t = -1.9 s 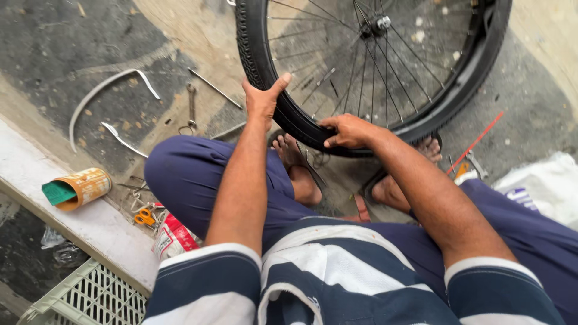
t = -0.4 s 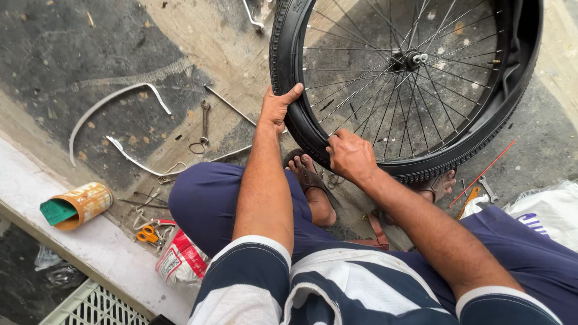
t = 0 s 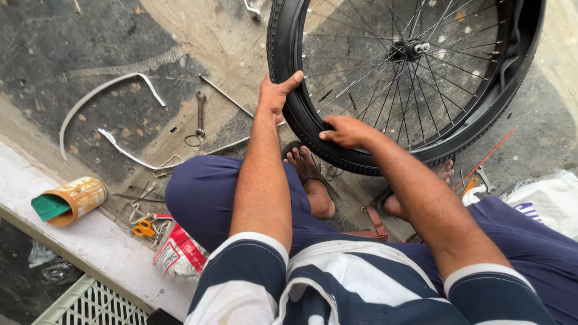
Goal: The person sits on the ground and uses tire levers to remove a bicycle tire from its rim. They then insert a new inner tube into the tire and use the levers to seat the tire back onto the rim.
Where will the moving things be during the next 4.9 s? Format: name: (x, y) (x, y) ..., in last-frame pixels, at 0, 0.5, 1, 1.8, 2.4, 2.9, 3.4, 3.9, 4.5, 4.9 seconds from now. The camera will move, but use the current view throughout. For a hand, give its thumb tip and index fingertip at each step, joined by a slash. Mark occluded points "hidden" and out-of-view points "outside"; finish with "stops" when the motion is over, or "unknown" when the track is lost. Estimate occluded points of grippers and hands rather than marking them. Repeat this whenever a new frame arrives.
bicycle wheel with black tire: (408, 51) (410, 53) (412, 51) (419, 46) (420, 50) (421, 47) (425, 49) (419, 57) (428, 50) (429, 49)
left hand: (301, 74)/(290, 66) (300, 79)/(292, 76) (298, 67)/(285, 64) (298, 67)/(306, 75) (301, 65)/(295, 65) (304, 60)/(299, 61) (310, 50)/(301, 50) (304, 71)/(293, 78) (302, 61)/(296, 61) (313, 71)/(310, 68)
right hand: (320, 136)/(323, 126) (311, 112)/(317, 89) (330, 145)/(334, 130) (317, 107)/(320, 108) (339, 138)/(335, 124) (324, 122)/(326, 111) (339, 162)/(353, 132) (336, 132)/(331, 123) (332, 117)/(336, 112) (338, 70)/(349, 56)

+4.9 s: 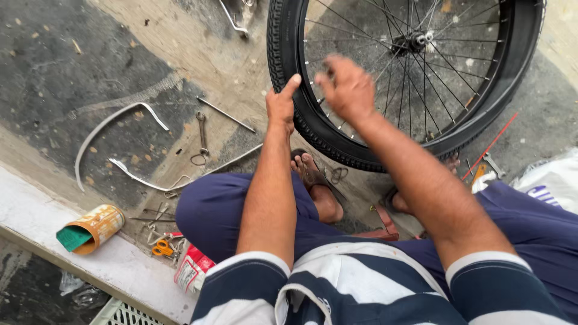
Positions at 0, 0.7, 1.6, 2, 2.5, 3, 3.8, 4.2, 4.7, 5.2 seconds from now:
bicycle wheel with black tire: (408, 44) (420, 48) (426, 50) (428, 48) (422, 46) (429, 48) (421, 43) (429, 46) (436, 43) (430, 45)
left hand: (296, 79)/(295, 77) (305, 90)/(303, 91) (310, 70)/(304, 67) (309, 73)/(281, 73) (333, 104)/(298, 107) (320, 86)/(307, 77) (327, 106)/(303, 99) (324, 104)/(309, 92) (325, 88)/(307, 83) (346, 118)/(323, 118)
right hand: (317, 76)/(326, 61) outside (327, 126)/(327, 110) (349, 143)/(357, 124) (341, 128)/(347, 120) (327, 122)/(337, 118) (338, 134)/(337, 124) (337, 135)/(340, 124) (340, 123)/(344, 109) (357, 151)/(353, 139)

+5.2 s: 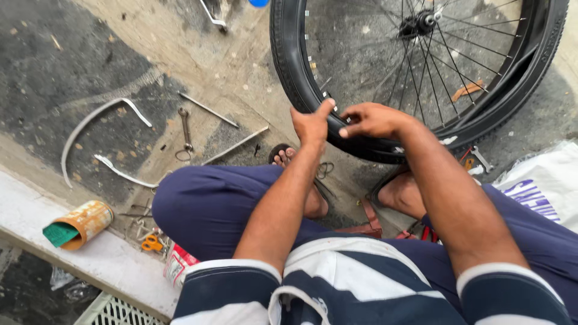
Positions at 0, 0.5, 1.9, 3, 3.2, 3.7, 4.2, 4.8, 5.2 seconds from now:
bicycle wheel with black tire: (417, 25) (426, 39) (405, 16) (418, 35) (419, 31) (427, 42) (403, 28) (385, 18) (385, 26)
left hand: (331, 104)/(309, 104) (319, 96)/(308, 82) (303, 70)/(265, 71) (291, 55)/(285, 43) (297, 57)/(281, 52) (305, 57)/(306, 51) (283, 37)/(266, 30) (365, 144)/(356, 106) (344, 142)/(352, 132)
right hand: (342, 138)/(339, 126) (325, 117)/(330, 113) (323, 137)/(327, 107) (342, 146)/(344, 131) (345, 144)/(348, 128) (363, 160)/(363, 143) (334, 143)/(336, 128) (363, 159)/(369, 116) (358, 167)/(368, 135)

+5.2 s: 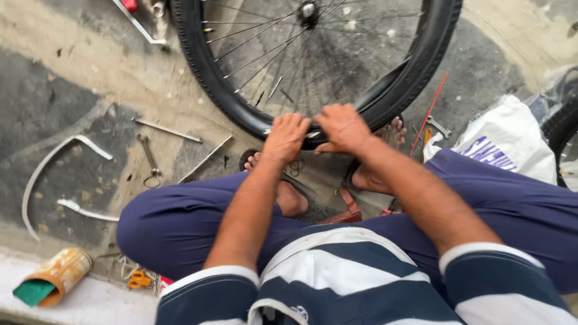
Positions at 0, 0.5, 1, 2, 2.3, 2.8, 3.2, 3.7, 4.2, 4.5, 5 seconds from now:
bicycle wheel with black tire: (309, 14) (309, 18) (318, 27) (323, 16) (325, 16) (329, 23) (326, 31) (323, 57) (307, 41) stops
left hand: (300, 133)/(305, 122) (295, 130)/(297, 127) (250, 96)/(223, 91) (295, 98)/(298, 73) (305, 139)/(309, 123) (290, 128)/(290, 127) (289, 131)/(289, 129) (292, 124)/(287, 99) (265, 112)/(251, 80) (104, 170)/(83, 165) (172, 164)/(169, 162)
right hand: (318, 154)/(320, 122) (332, 140)/(324, 120) (301, 139)/(299, 132) (322, 101)/(334, 90) (327, 149)/(327, 125) (356, 141)/(349, 121) (366, 135)/(360, 119) (330, 139)/(331, 138) (307, 192)/(301, 188) (309, 186)/(310, 182) (311, 173)/(315, 172)

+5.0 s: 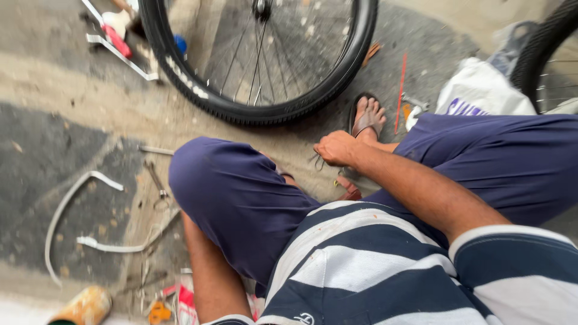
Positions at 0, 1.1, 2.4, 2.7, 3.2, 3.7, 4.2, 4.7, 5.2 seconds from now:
bicycle wheel with black tire: (261, 9) (261, 9) (218, 2) (217, 1) (224, 1) (225, 4) (217, 2) outside (226, 2)
metal tire lever: hidden (296, 106) (232, 109) (222, 104) (222, 106) (242, 115) (244, 154) (271, 137) (250, 104)
left hand: (190, 175)/(187, 174) (193, 176)/(183, 173) (199, 101)/(184, 98) (199, 100)/(184, 98) (204, 104)/(196, 101) (203, 105)/(199, 104) (186, 103)/(199, 103) (173, 75)/(174, 86) (206, 95)/(184, 98)
right hand: (323, 153)/(327, 153) (303, 112)/(304, 106) (239, 110)/(241, 114) (220, 105)/(230, 115) (222, 104)/(231, 115) (241, 117)/(249, 124) (235, 146)/(235, 158) (270, 141)/(280, 139) (250, 106)/(259, 115)

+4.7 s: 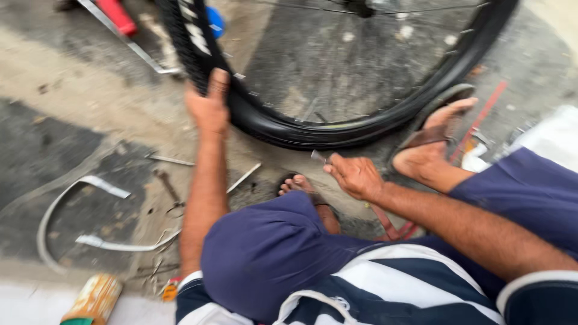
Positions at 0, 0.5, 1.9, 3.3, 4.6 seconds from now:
bicycle wheel with black tire: (354, 9) (362, 21) (371, 23) (353, 31) (380, 37)
metal tire lever: (325, 162) (307, 117) (313, 131) (331, 128) (301, 130)
left hand: (221, 71)/(211, 73) (258, 101)/(223, 91) (262, 108)/(241, 94) (285, 130)/(285, 128) (269, 127)/(275, 63)
right hand: (326, 169)/(335, 166) (309, 122)/(314, 130) (308, 131)/(314, 141) (311, 124)/(327, 138) (300, 133)/(311, 142)

